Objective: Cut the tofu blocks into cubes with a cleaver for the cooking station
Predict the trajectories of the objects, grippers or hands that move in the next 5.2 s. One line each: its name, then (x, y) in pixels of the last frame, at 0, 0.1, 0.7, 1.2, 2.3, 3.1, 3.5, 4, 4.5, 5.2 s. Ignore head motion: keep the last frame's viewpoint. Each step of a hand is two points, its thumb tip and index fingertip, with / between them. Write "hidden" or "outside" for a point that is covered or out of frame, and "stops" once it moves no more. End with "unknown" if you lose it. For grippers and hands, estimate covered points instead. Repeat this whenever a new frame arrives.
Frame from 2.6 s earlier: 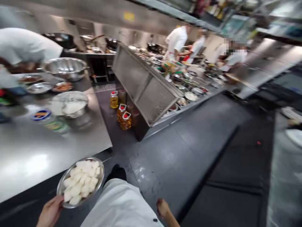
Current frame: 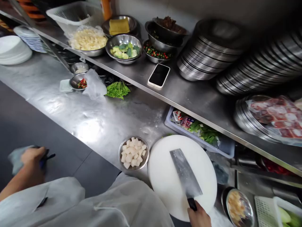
black-handled cleaver: (186, 175) (186, 176) (207, 169) (226, 182) (212, 179) (204, 200) (211, 207) (209, 202) (199, 184) (196, 176)
blue and gray cloth: (29, 159) (55, 156) (198, 151) (196, 135) (171, 174) (148, 122) (150, 112) (143, 101) stops
left hand: (51, 147)/(42, 148) (48, 150)/(42, 150) (205, 168)/(212, 161) (218, 128)/(217, 129) (196, 171)/(194, 176) (155, 118)/(154, 117) (158, 117)/(161, 114) (143, 119)/(143, 117) (134, 146)/(131, 140) (135, 146)/(136, 142)
right hand: (191, 210)/(188, 200) (194, 210)/(191, 201) (207, 185)/(205, 179) outside/(230, 215) (209, 210)/(204, 207) (190, 217)/(193, 215) (193, 215)/(193, 220) (194, 218)/(196, 224) (196, 217)/(196, 204) (206, 157)/(204, 147)

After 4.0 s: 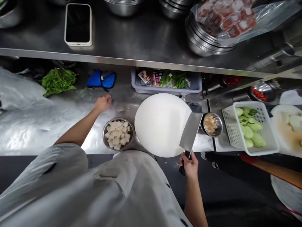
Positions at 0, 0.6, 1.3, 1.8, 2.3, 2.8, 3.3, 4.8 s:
black-handled cleaver: (190, 134) (181, 126) (179, 122) (179, 122) (179, 122) (179, 122) (173, 118) (163, 135)
empty steel bowl: outside outside outside outside (107, 7) (166, 105) (191, 106) (191, 106)
white tofu block: hidden hidden (113, 128) (95, 154) (103, 149) (132, 144) (157, 130) (158, 128)
left hand: (109, 100)/(110, 97) (113, 130)/(107, 126) (114, 129)/(114, 125) (100, 151)/(100, 147) (107, 147)/(106, 143) (132, 143)/(131, 137) (157, 131)/(158, 128) (155, 130)/(157, 130)
right hand: (181, 152)/(184, 154) (182, 150)/(182, 141) (170, 103)/(166, 94) outside (129, 61)/(131, 62) (172, 123)/(167, 121) (186, 131)/(188, 122) (178, 157)/(178, 157)

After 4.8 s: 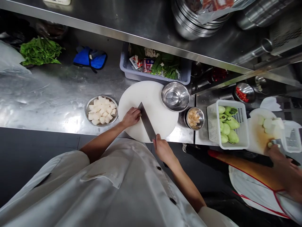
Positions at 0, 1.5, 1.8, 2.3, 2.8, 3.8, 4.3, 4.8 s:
black-handled cleaver: (147, 123) (147, 127) (149, 125) (156, 124) (149, 122) (160, 117) (156, 119) (153, 124)
white tofu block: (140, 113) (152, 106) (152, 106) (152, 106) (152, 106) hidden hidden hidden
white tofu block: hidden hidden (101, 105) (142, 111) (143, 113) (138, 113) (143, 111) (134, 117)
left hand: (138, 116)/(140, 115) (107, 110)/(108, 105) (104, 108)/(104, 104) (141, 115)/(143, 109) (141, 116)/(143, 114) (137, 116)/(139, 113) (143, 115)/(144, 109) (136, 110)/(136, 106)
right hand: (154, 141)/(154, 141) (157, 145)/(158, 145) (158, 144)/(159, 145) (161, 144)/(162, 144) (157, 144)/(158, 144) (160, 139)/(160, 140) (160, 140)/(159, 141) (160, 144)/(160, 144)

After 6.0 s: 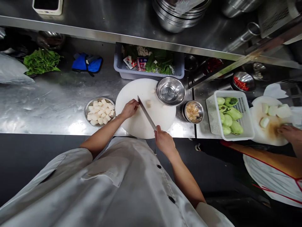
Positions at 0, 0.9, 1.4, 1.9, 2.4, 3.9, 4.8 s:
black-handled cleaver: (147, 114) (147, 118) (145, 121) (146, 119) (147, 115) (146, 118) (146, 123)
white tofu block: (138, 106) (130, 117) (136, 113) (136, 112) hidden hidden hidden
white tofu block: hidden hidden hidden hidden (97, 116) (138, 111) (129, 112)
left hand: (137, 107)/(140, 106) (132, 116)/(134, 112) (135, 113)/(137, 111) (133, 114)/(136, 111) (101, 123)/(98, 113) (137, 114)/(138, 111) (128, 115)/(131, 109)
right hand: (155, 132)/(156, 131) (156, 137)/(156, 137) (155, 140)/(156, 138) (153, 136)/(153, 135) (153, 129)/(153, 127) (157, 139)/(156, 137) (156, 139)/(157, 140)

